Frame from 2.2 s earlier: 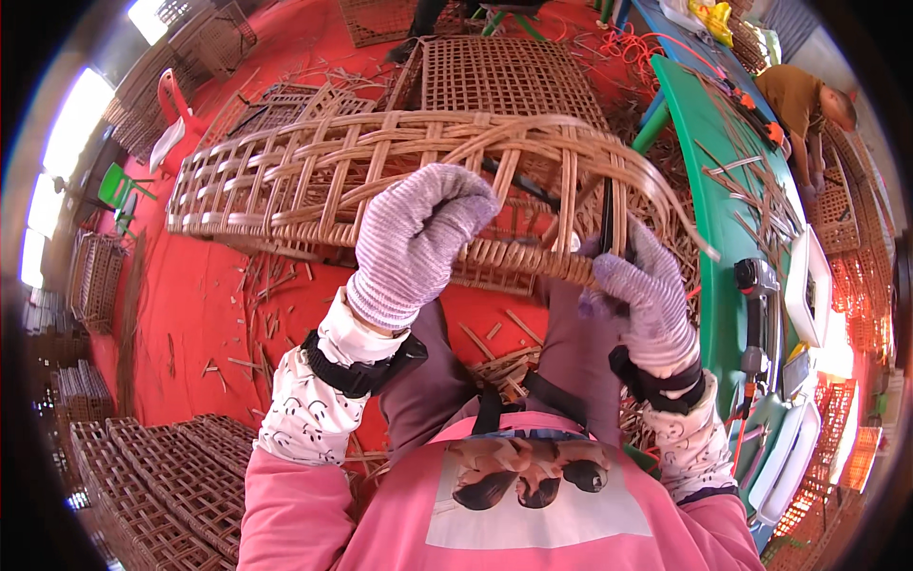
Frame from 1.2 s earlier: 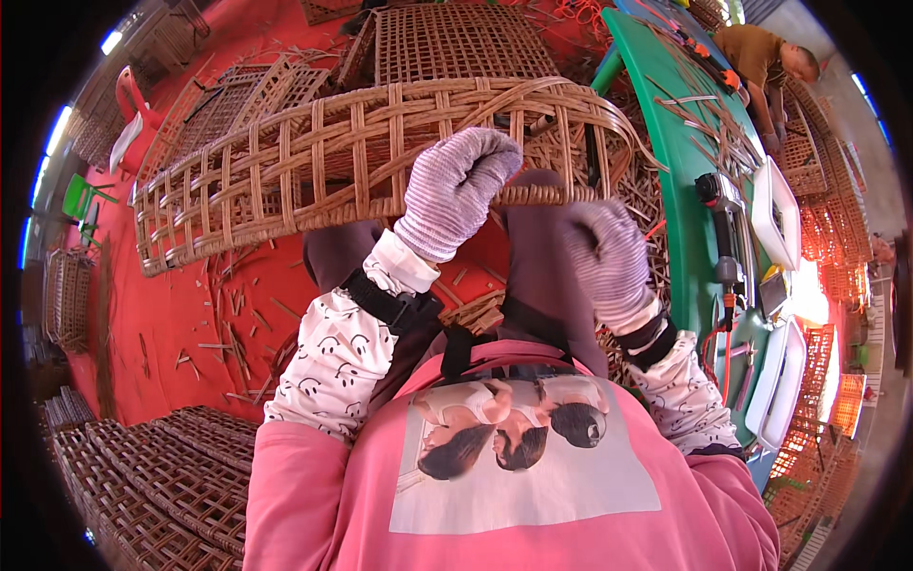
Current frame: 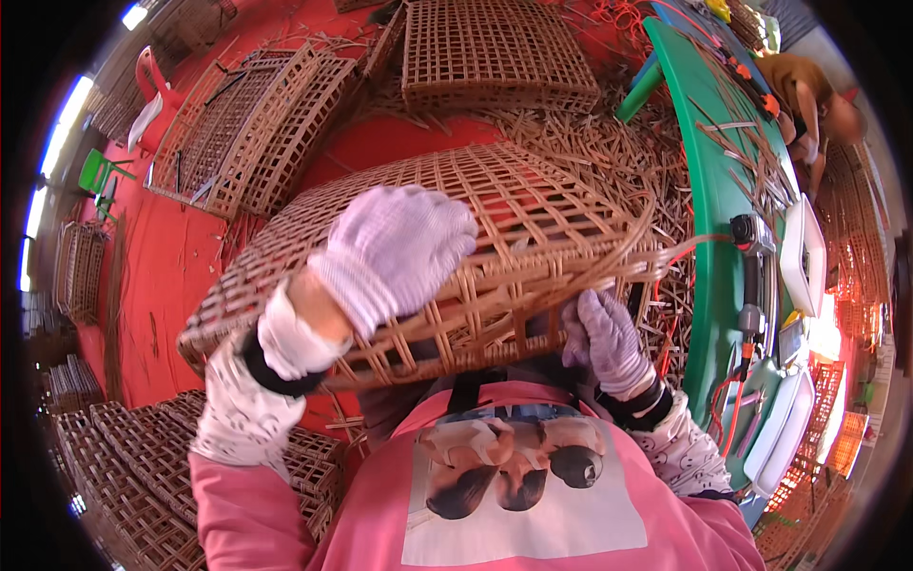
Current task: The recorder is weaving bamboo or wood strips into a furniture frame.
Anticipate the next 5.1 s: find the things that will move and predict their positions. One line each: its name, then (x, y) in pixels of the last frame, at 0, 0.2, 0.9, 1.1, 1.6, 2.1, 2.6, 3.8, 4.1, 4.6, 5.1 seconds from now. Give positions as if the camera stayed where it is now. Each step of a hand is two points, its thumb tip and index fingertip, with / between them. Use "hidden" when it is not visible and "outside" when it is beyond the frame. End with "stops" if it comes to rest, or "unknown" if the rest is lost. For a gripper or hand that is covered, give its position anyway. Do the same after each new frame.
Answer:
woven wicker furniture frame: (449, 278) (440, 240) (457, 232) (460, 227) (469, 198) (456, 243) (421, 266) (443, 264) (420, 248) (461, 105) (493, 76)
left hand: (468, 240)/(460, 230) (496, 157)/(496, 153) (518, 174)/(491, 177) (521, 172)/(491, 179) (559, 242)/(566, 204) (555, 272)/(555, 209) (559, 241)/(548, 197) (544, 322)/(564, 303) (525, 290)/(534, 264) (626, 184)/(621, 151) (626, 161)/(626, 105)
right hand: (591, 291)/(572, 316) (586, 290)/(571, 323) (574, 339)/(557, 338) (577, 341)/(563, 339) (582, 315)/(579, 345) (585, 319)/(600, 305) (636, 221)/(609, 257) (642, 342)/(606, 362) (690, 264)/(639, 307) (722, 116)/(686, 140) (698, 84)/(669, 110)

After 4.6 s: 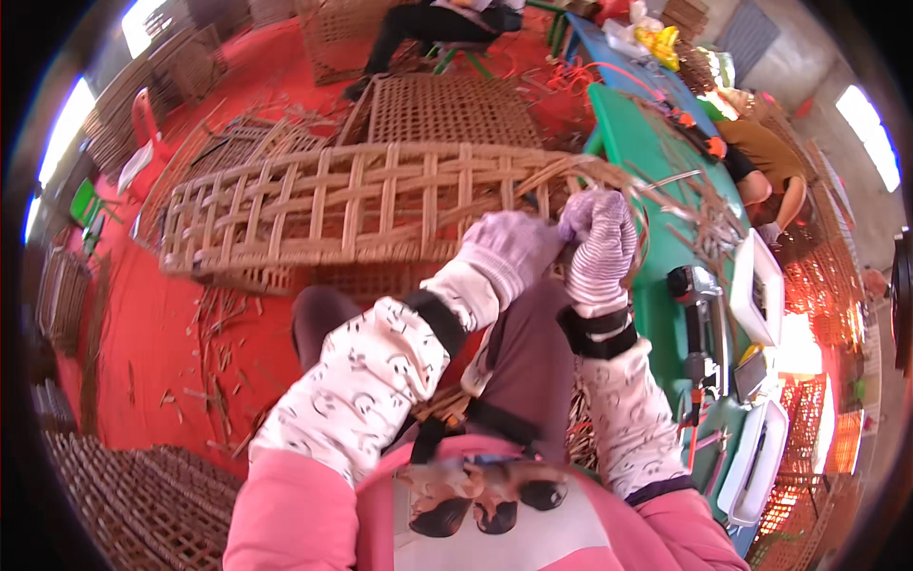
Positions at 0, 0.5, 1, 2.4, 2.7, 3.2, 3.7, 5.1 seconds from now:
woven wicker furniture frame: (392, 207) (416, 180) (444, 183) (419, 154) (431, 148) (489, 159) (501, 175) (501, 175)
pair of brown weaving strips: hidden hidden hidden hidden hidden (551, 158) (560, 197) (561, 197)
left hand: (545, 263)/(541, 232) (542, 242)/(538, 190) (516, 244)/(506, 206) (529, 188)/(534, 152) (530, 128)/(527, 122) (556, 152)/(544, 149) (553, 161)/(547, 160) (560, 153)/(551, 158)
right hand: (621, 185)/(588, 216) (605, 156)/(577, 188) (569, 159)/(546, 175) (588, 160)/(571, 189) (589, 188)/(559, 213) (581, 177)/(555, 204) (557, 220)/(547, 226) (562, 224)/(541, 236)

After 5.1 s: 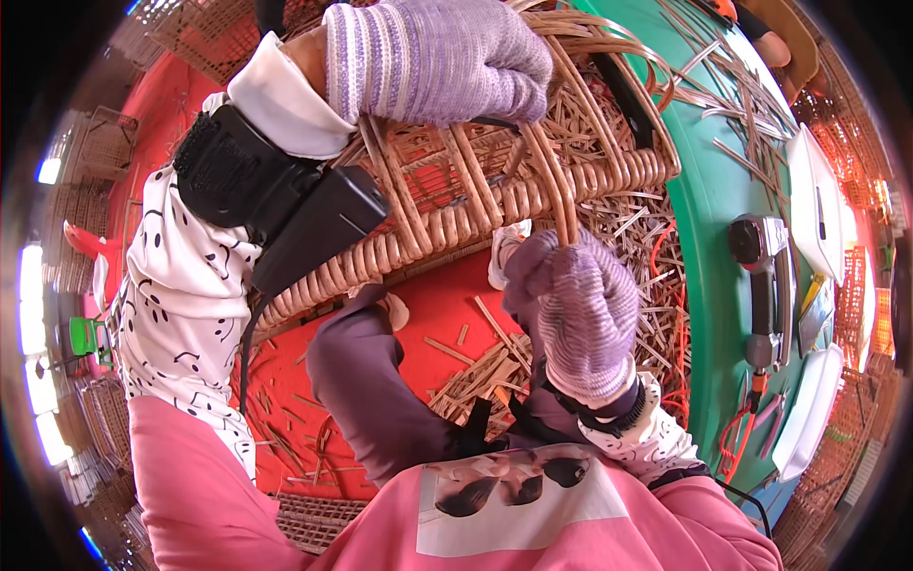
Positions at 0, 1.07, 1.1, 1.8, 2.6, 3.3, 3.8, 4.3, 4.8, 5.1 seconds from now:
woven wicker furniture frame: (428, 186) (424, 174) (423, 173) (425, 188) (410, 210) (278, 221) (450, 202) (426, 232) (433, 225) (444, 201)
pair of brown weaving strips: (556, 197) (540, 173) (539, 172) (544, 185) (602, 237) (564, 76) (577, 99) (623, 182) (606, 223) (580, 264)
left hand: (531, 98)/(515, 108) (513, 105)/(503, 92) (514, 106)/(504, 93) (523, 117)/(507, 111) (557, 133)/(575, 118) (542, 119)/(524, 61) (516, 82)/(517, 33) (574, 156)/(584, 138) (595, 171)/(577, 164) (566, 192)/(549, 185)
right hand: (570, 257)/(535, 282) (556, 197)/(524, 196) (556, 198)/(526, 199) (543, 227)/(521, 217) (563, 228)/(527, 201) outside/(634, 98) (743, 127)/(767, 268) (723, 219)/(693, 308) (730, 268)/(668, 259) (604, 293)/(574, 295)

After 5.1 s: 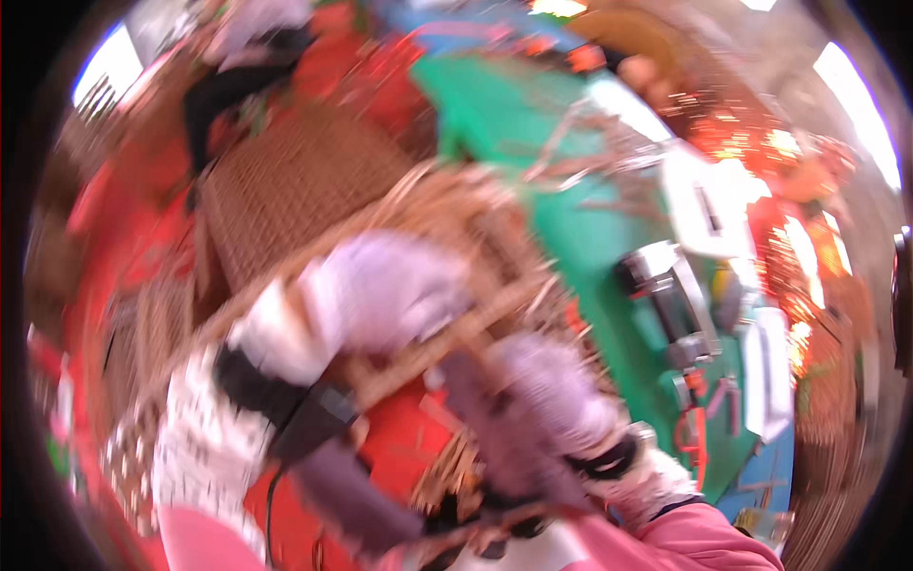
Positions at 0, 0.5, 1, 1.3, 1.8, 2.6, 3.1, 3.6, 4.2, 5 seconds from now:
woven wicker furniture frame: (371, 328) (348, 330) (348, 341) (349, 352) (348, 356) (342, 340) (324, 316) (275, 306) (282, 292) (261, 337)
pair of brown weaving strips: (478, 350) (434, 335) (454, 343) (479, 331) (457, 344) (437, 321) (431, 319) hidden hidden hidden
left hand: (452, 302)/(442, 299) (431, 304)/(414, 299) (445, 303)/(429, 301) (452, 296)/(442, 293) (449, 308)/(434, 302) (431, 297)/(420, 285) (427, 290)/(431, 252) (392, 305)/(389, 251) (387, 281)/(378, 243) (398, 294)/(388, 270)
right hand: (501, 365)/(484, 373) (444, 357)/(431, 377) (467, 373)/(460, 398) (518, 357)/(503, 386) (468, 371)/(458, 398) (435, 338)/(433, 334) (429, 337)/(422, 304) (396, 279)/(381, 263) (455, 267)/(445, 252) (427, 283)/(393, 247)

